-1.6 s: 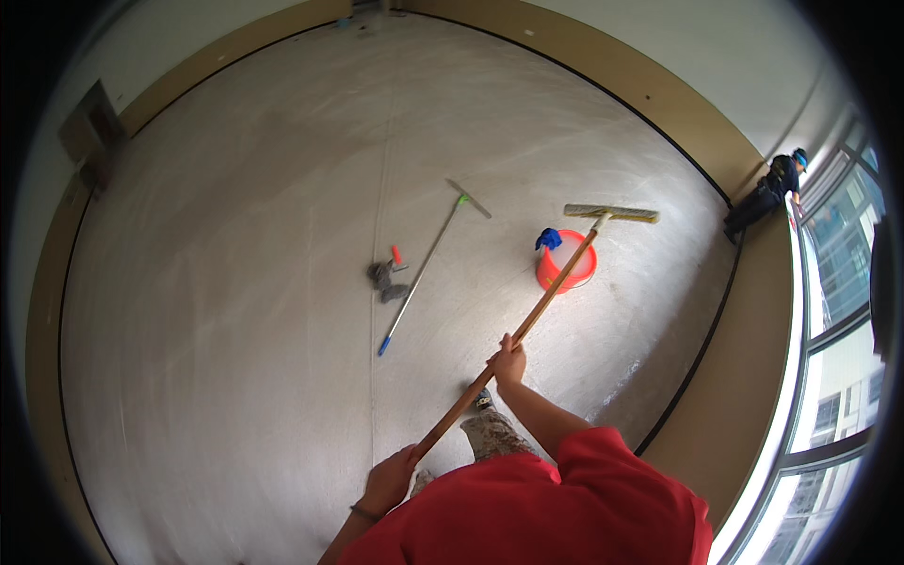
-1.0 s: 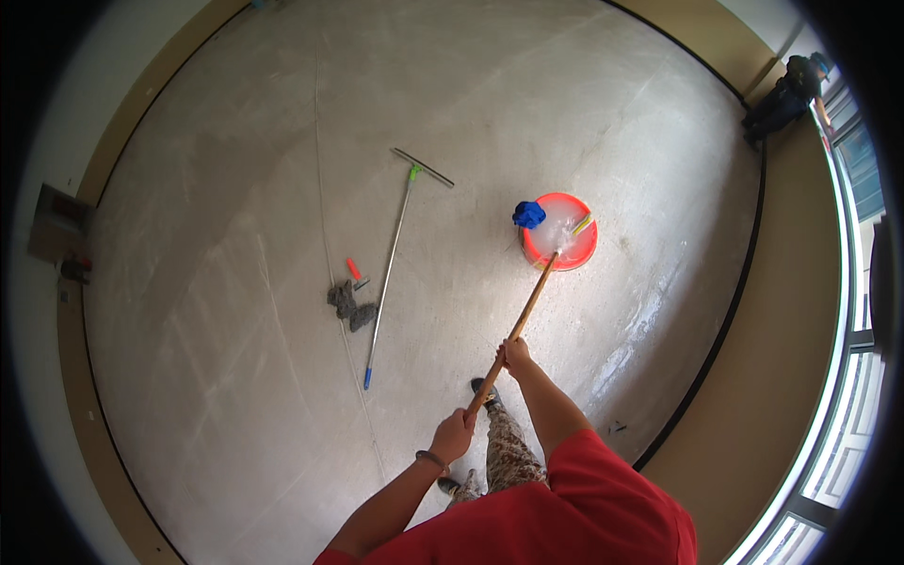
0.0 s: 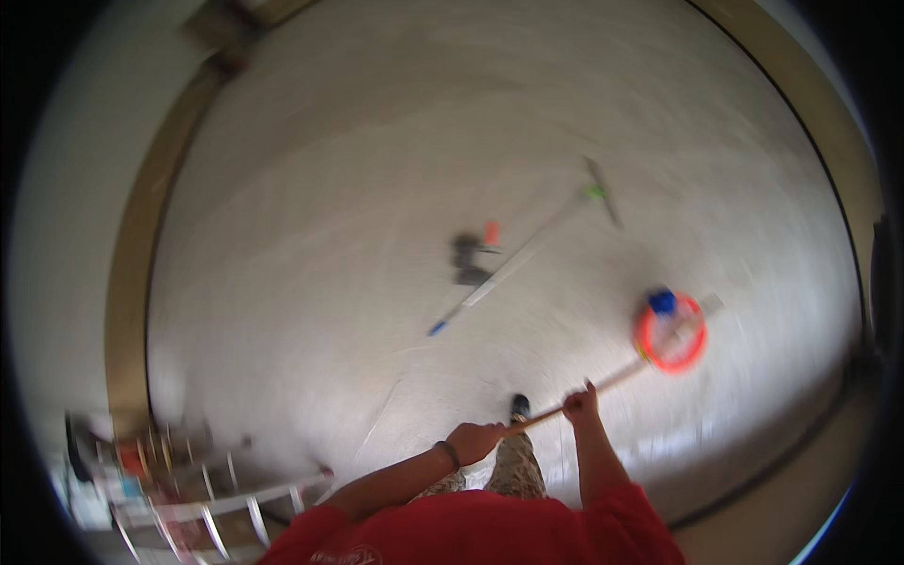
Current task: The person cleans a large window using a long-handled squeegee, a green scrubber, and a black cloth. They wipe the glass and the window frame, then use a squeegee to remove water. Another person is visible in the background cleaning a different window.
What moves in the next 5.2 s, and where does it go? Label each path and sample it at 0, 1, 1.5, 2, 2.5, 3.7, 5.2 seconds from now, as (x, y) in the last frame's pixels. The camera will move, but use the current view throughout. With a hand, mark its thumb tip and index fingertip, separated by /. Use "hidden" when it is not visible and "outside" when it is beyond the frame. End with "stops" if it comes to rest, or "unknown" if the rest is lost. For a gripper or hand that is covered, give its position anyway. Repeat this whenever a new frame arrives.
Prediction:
wooden-handled window washer: (600, 387) (239, 432) (177, 398) (102, 455) hidden hidden hidden
left hand: (497, 439)/(493, 435) (331, 541)/(332, 545) (277, 493)/(283, 496) (183, 471)/(191, 471) (126, 530)/(130, 524) unknown
right hand: (588, 380)/(586, 401) (243, 437)/(252, 440) (183, 435)/(188, 432) (114, 465)/(115, 468) (132, 480)/(133, 482) unknown

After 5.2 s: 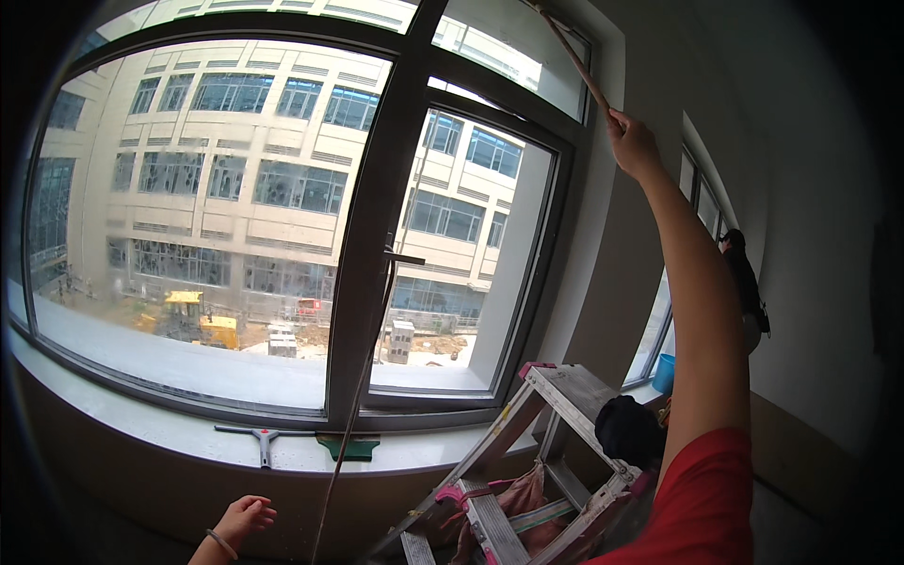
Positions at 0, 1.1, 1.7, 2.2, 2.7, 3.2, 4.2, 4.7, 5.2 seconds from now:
wooden-handled window washer: (576, 64) (608, 192) (576, 104) (601, 184) (636, 240) (647, 182) (612, 249) (569, 204) (616, 258)
left hand: (258, 502)/(266, 503) outside outside (245, 541)/(247, 540) outside (300, 564)/(301, 562) outside outside outside
right hand: (608, 123)/(611, 113) (699, 348)/(696, 310) (632, 210)/(632, 170) (656, 305)/(660, 270) (674, 359)/(679, 333) (666, 242)/(669, 227) (649, 376)/(656, 347) (640, 329)/(643, 297) (639, 368)/(647, 345)

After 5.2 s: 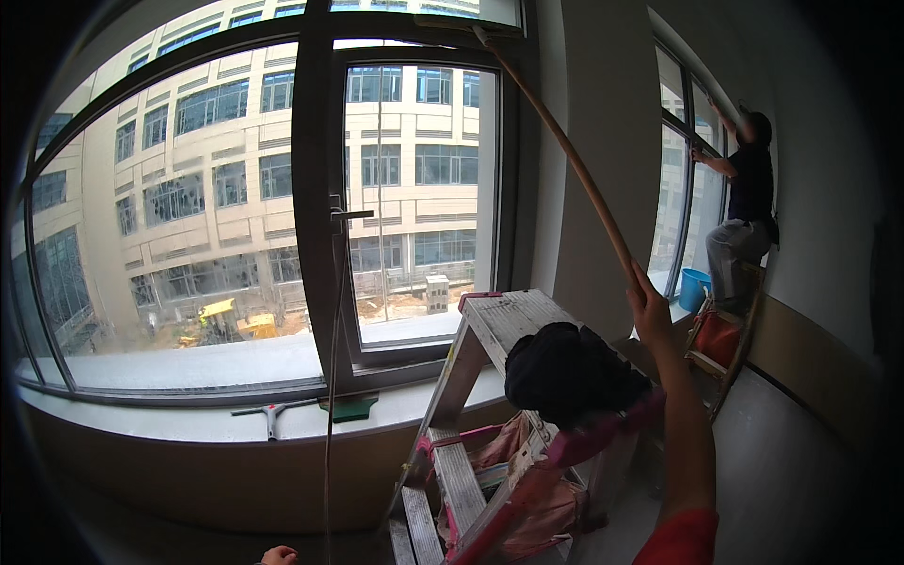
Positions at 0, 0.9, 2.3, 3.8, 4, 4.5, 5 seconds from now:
wooden-handled window washer: (575, 162) (601, 184) (458, 49) (738, 529) (703, 551) (658, 558) (648, 461)
left hand: (293, 556)/(294, 555) (326, 559)/(326, 555) (303, 561)/(307, 561) outside outside outside outside
right hand: (630, 291)/(637, 260) (607, 298)/(613, 272) (609, 181)/(613, 152) outside outside (649, 552)/(652, 556) (656, 405)/(635, 410)

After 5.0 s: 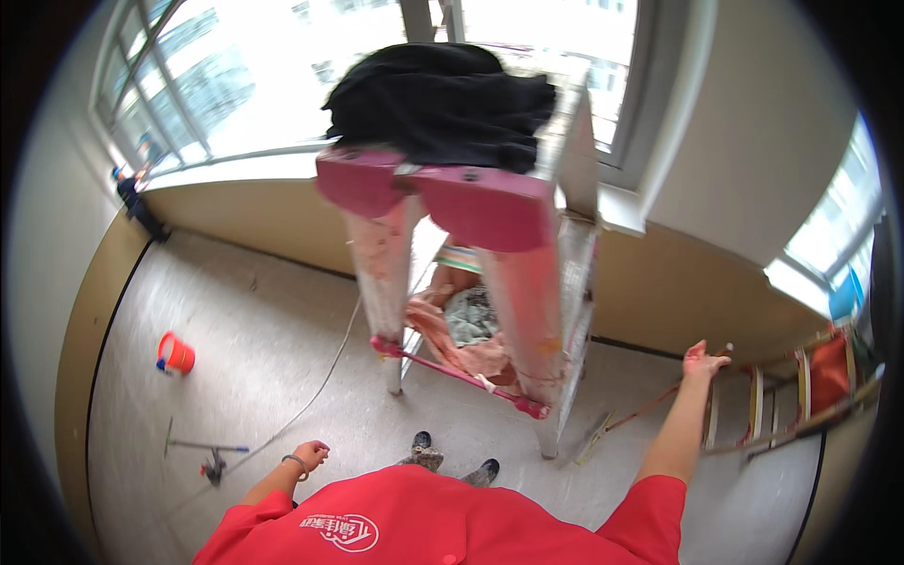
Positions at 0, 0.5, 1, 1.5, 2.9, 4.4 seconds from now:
wooden-handled window washer: (653, 401) (596, 435) (596, 435) hidden hidden hidden
green wide-blade scraper: (433, 165) (433, 165) (433, 165) (433, 165) (445, 180) (373, 160)
black cloth: (438, 106) (438, 106) (438, 106) (438, 106) (438, 106) (457, 89)
left hand: (326, 451)/(328, 450) (330, 441)/(333, 439) (301, 395)/(305, 394) (268, 385)/(271, 386) (316, 268)/(322, 270) (349, 170)/(362, 166)
right hand: (727, 359)/(707, 343) (578, 465)/(570, 467) (382, 389)/(381, 391) (340, 342)/(343, 343) (450, 199)/(451, 188) (389, 90)/(399, 62)

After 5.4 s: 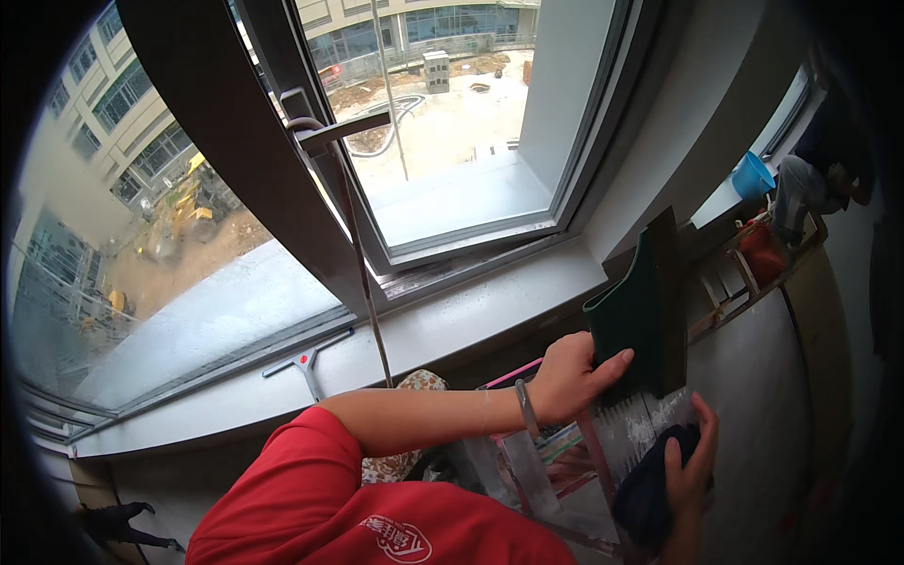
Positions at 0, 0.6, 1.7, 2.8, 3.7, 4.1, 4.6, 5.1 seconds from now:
green wide-blade scraper: (643, 314) (645, 348) (304, 453) (409, 366) (575, 292) (619, 348) (583, 268) (698, 233)
black cloth: (657, 480) (651, 489) (654, 491) (671, 508) (656, 401) (654, 429) (636, 422) hidden
small gray hand squeegee: (307, 362) (307, 362) (307, 362) (403, 312) (430, 305) (444, 301) stops
left hand: (627, 354)/(607, 363) (630, 384)/(635, 358) (297, 459)/(291, 445) (395, 370)/(391, 353) (537, 290)/(554, 302) (599, 344)/(600, 351) (571, 262)/(592, 286) (663, 194)/(682, 250)
right hand: (672, 445)/(700, 402) (672, 457)/(695, 427) (679, 447)/(684, 433) (683, 472)/(696, 459) (678, 372)/(693, 372) (647, 416)/(678, 382) (638, 415)/(664, 395) (660, 362)/(674, 358)

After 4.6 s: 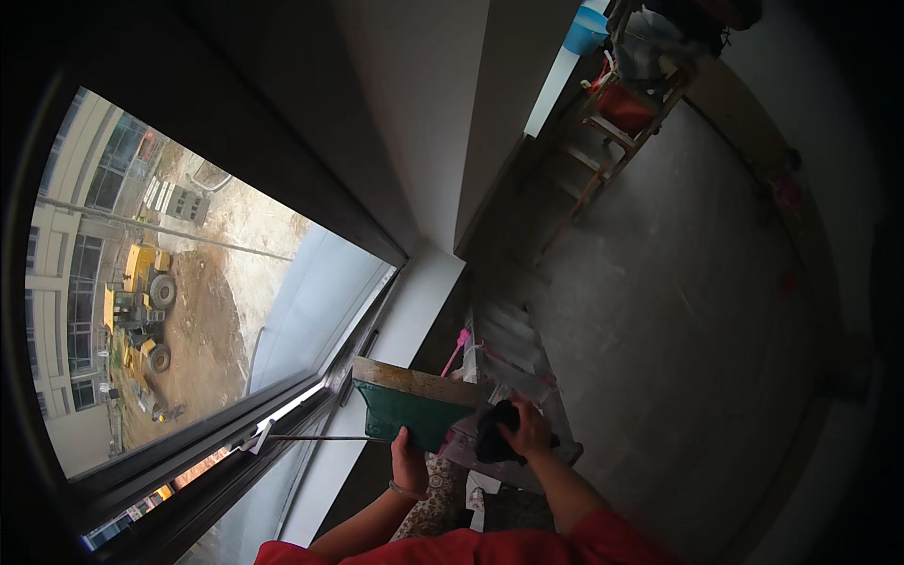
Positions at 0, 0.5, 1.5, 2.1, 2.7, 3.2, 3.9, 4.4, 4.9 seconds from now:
green wide-blade scraper: (412, 403) (447, 426) (136, 518) (99, 231) (161, 102) (313, 48) (465, 87) (483, 113) (538, 168)
left hand: (401, 427)/(420, 417) (408, 455)/(437, 446) outside/(137, 529) unknown
right hand: (501, 424)/(515, 404) (485, 421)/(497, 411) outside/(202, 525) (217, 341)/(259, 165) (264, 155)/(247, 171) (434, 150)/(393, 165) (508, 154)/(485, 152) (523, 178)/(493, 172) (585, 246)/(543, 235)

